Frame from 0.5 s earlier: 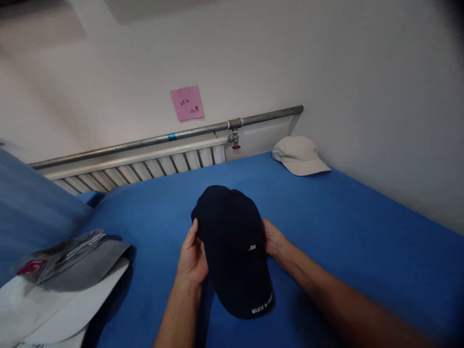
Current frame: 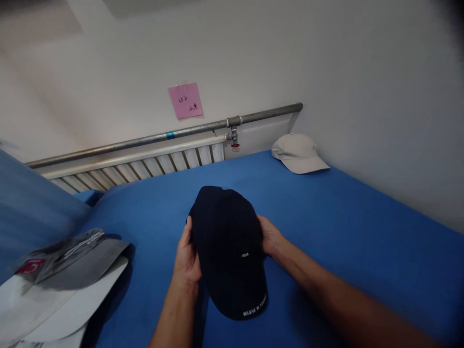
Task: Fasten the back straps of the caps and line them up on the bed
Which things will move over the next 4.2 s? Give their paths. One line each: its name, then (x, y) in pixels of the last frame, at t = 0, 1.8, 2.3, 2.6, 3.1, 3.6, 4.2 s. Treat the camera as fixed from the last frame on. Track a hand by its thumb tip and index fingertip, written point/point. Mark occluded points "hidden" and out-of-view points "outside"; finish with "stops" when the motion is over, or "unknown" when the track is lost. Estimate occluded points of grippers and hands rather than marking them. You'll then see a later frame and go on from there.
navy baseball cap: (229, 247) (214, 245) (219, 248) (218, 247) (218, 244) (227, 233) (214, 224)
right hand: (243, 213)/(241, 216) (239, 180)/(233, 197) (241, 193)/(238, 200) (240, 190)/(232, 198) (240, 201)/(237, 203) (245, 200)/(245, 201) (240, 205)/(238, 207)

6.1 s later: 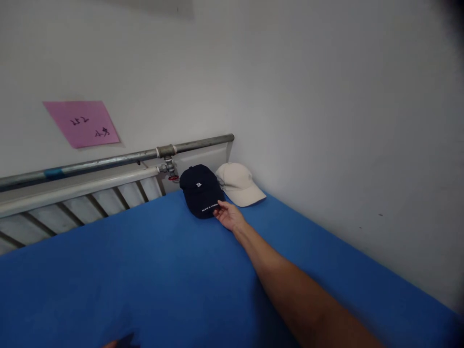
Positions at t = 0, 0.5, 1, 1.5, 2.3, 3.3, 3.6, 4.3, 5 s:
right hand: (217, 201)/(221, 201) (225, 203)/(224, 205) (231, 223)/(230, 218) (182, 294)/(178, 289) (183, 297)/(180, 291) (171, 335)/(176, 320) outside outside outside

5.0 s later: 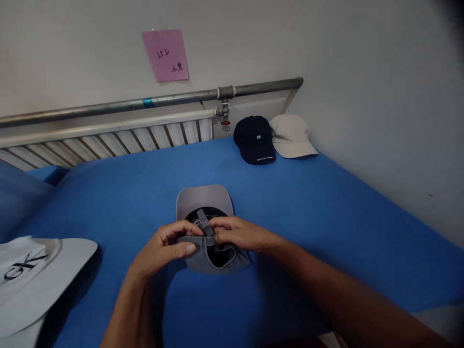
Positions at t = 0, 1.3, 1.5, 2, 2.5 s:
gray baseball cap: (209, 230) (208, 237) (209, 238) (213, 241) (216, 237)
left hand: (196, 244)/(199, 236) (202, 238)/(205, 233) (204, 234)/(204, 233) (204, 231)/(202, 230) (204, 226)/(201, 226)
right hand: (212, 241)/(202, 237) (213, 222)/(201, 218) (212, 234)/(199, 222) (215, 230)/(218, 237) (225, 212)/(223, 234)

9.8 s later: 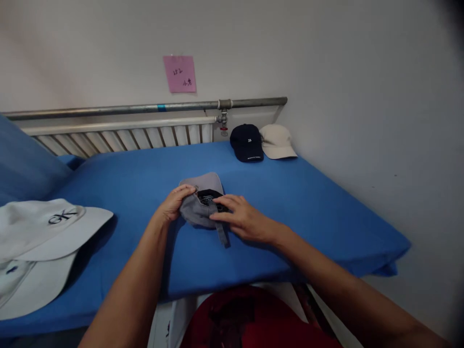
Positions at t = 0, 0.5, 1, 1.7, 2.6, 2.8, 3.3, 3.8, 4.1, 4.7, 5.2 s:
gray baseball cap: (203, 201) (210, 192) stops
left hand: (197, 189)/(195, 190) (203, 183)/(201, 186) (207, 186)/(206, 191) (208, 185)/(208, 188) (209, 187)/(210, 184) (209, 187)/(211, 183) (210, 189)/(211, 185) (211, 189)/(212, 187) (212, 189)/(210, 188) stops
right hand: (228, 221)/(213, 218) (221, 164)/(220, 167) (242, 158)/(238, 159) (218, 177)/(218, 182) (217, 185)/(214, 185) stops

